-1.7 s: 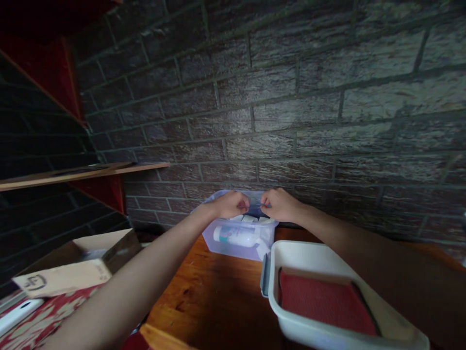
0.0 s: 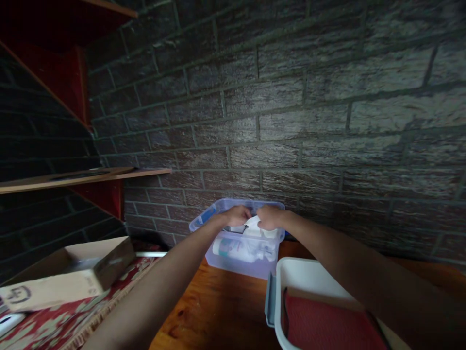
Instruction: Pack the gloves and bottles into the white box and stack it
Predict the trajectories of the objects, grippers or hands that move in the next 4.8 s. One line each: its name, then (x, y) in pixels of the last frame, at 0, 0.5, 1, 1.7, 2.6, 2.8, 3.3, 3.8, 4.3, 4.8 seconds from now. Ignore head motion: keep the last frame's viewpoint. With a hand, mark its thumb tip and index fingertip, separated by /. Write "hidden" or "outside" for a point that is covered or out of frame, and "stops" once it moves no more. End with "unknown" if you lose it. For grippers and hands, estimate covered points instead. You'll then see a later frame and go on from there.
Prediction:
white disposable glove: (253, 226) (281, 206) (327, 226) (346, 268) (360, 277) (360, 273) (342, 275) (340, 272) (360, 289) (344, 277)
white disposable glove: (255, 227) (284, 209) (336, 227) (367, 275) (368, 282) (384, 288) (405, 286) (417, 297) (417, 300) (428, 304)
left hand: (255, 217)/(255, 216) (287, 189)/(290, 189) (311, 192)/(322, 198) (340, 230)/(340, 243) (344, 236)/(340, 219) (344, 217)/(338, 219) (343, 213)/(331, 216) (342, 206)/(332, 212) (371, 246)/(358, 237) (361, 240)/(359, 267)
right hand: (255, 221)/(256, 216) (275, 182)/(276, 183) (337, 196)/(333, 203) (353, 240)/(341, 225) (358, 218)/(352, 229) (356, 223)/(349, 227) (354, 232)/(348, 234) (358, 226)/(351, 227) (348, 223)/(355, 239) (350, 222)/(346, 237)

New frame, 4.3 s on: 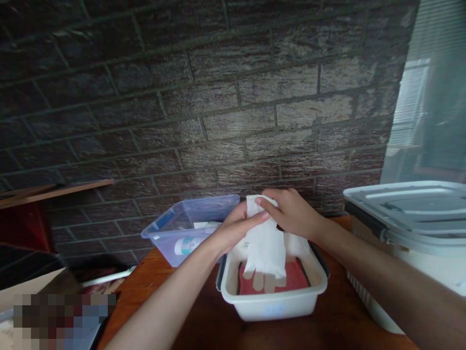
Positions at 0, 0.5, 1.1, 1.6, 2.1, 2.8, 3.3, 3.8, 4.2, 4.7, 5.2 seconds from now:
white disposable glove: (264, 243) (257, 239) (258, 229) (268, 212) (273, 202) (278, 217) (244, 236) (247, 231) (245, 226) stops
white disposable glove: (293, 239) (297, 239) (296, 232) (299, 219) (302, 208) (302, 224) (287, 226) (282, 242) (270, 237) (286, 236) (285, 240)
left hand: (269, 213)/(270, 210) (267, 211)/(270, 230) (263, 220)/(260, 243) (263, 228)/(261, 248) (258, 227)/(260, 253) (253, 198)/(264, 197) (260, 202)/(253, 209) (263, 206)/(257, 204) (266, 205)/(260, 206) (265, 208)/(260, 221) (265, 204)/(258, 213)
right hand: (260, 201)/(268, 212) (261, 200)/(262, 211) (266, 185)/(264, 194) (280, 167)/(278, 176) (291, 152)/(289, 162) (263, 176)/(264, 189) (268, 195)/(266, 186) (266, 210)/(260, 195) (261, 216)/(262, 215) (265, 200)/(265, 210) (266, 199)/(268, 208)

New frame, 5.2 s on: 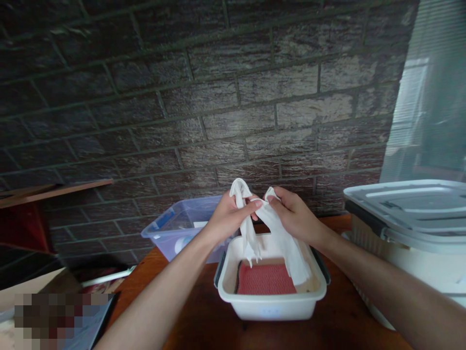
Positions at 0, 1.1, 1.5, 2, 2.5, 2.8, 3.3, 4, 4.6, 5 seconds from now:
white disposable glove: (246, 224) (244, 226) (244, 225) (248, 227) (238, 201) (235, 195) (241, 206) (244, 219) (246, 221) (246, 227)
white disposable glove: (285, 238) (267, 236) (268, 242) (268, 251) (254, 211) (253, 205) (255, 212) (277, 231) (286, 231) (290, 231)
left hand: (265, 203)/(259, 212) (263, 198)/(253, 201) (262, 201)/(260, 198) (269, 190)/(270, 191) (238, 162)/(235, 164) (231, 158)/(226, 157) (259, 169)/(256, 173) (243, 181)/(250, 190) (249, 191)/(251, 196) (244, 190)/(245, 196)
right hand: (267, 198)/(268, 207) (256, 214)/(254, 210) (254, 211)/(250, 211) (250, 208)/(254, 227) (257, 219)/(259, 238) (266, 228)/(268, 248) (276, 216)/(277, 210) (272, 197)/(268, 199) (288, 193)/(287, 196) (295, 190)/(293, 193)

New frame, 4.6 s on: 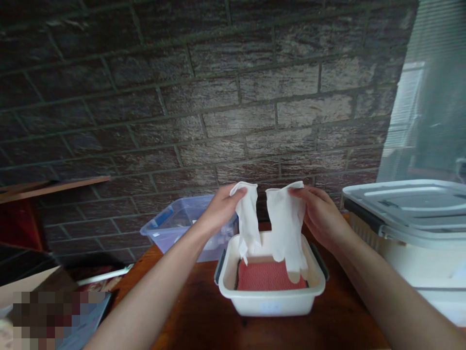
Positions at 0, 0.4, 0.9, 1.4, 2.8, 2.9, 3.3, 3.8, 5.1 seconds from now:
white disposable glove: (248, 219) (248, 224) (248, 222) (262, 239) (258, 234) (258, 232) (254, 219) (254, 215) (255, 252)
white disposable glove: (287, 228) (291, 228) (293, 226) (270, 239) (265, 234) (264, 232) (259, 219) (261, 216) (259, 252)
right hand: (289, 191)/(288, 194) (296, 188)/(294, 191) (295, 189)/(292, 191) (265, 198)/(260, 205) (268, 194)/(266, 196) (264, 204)/(261, 198) (263, 224)/(262, 230) (267, 243)/(262, 238) (256, 220)/(256, 222)

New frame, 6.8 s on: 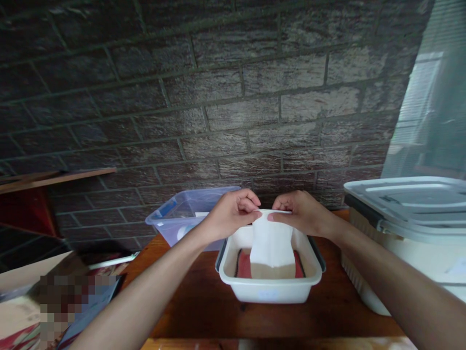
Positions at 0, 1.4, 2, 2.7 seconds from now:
white disposable glove: (269, 243) (264, 222) (268, 216) (263, 244)
white disposable glove: (274, 243) (269, 221) (273, 216) (269, 244)
left hand: (264, 215)/(259, 209) (254, 231)/(257, 233) (254, 237)/(259, 230) (255, 242)/(259, 238)
right hand: (270, 218)/(275, 221) (264, 186)/(274, 191) (273, 172)/(287, 180) (287, 209)/(296, 218)

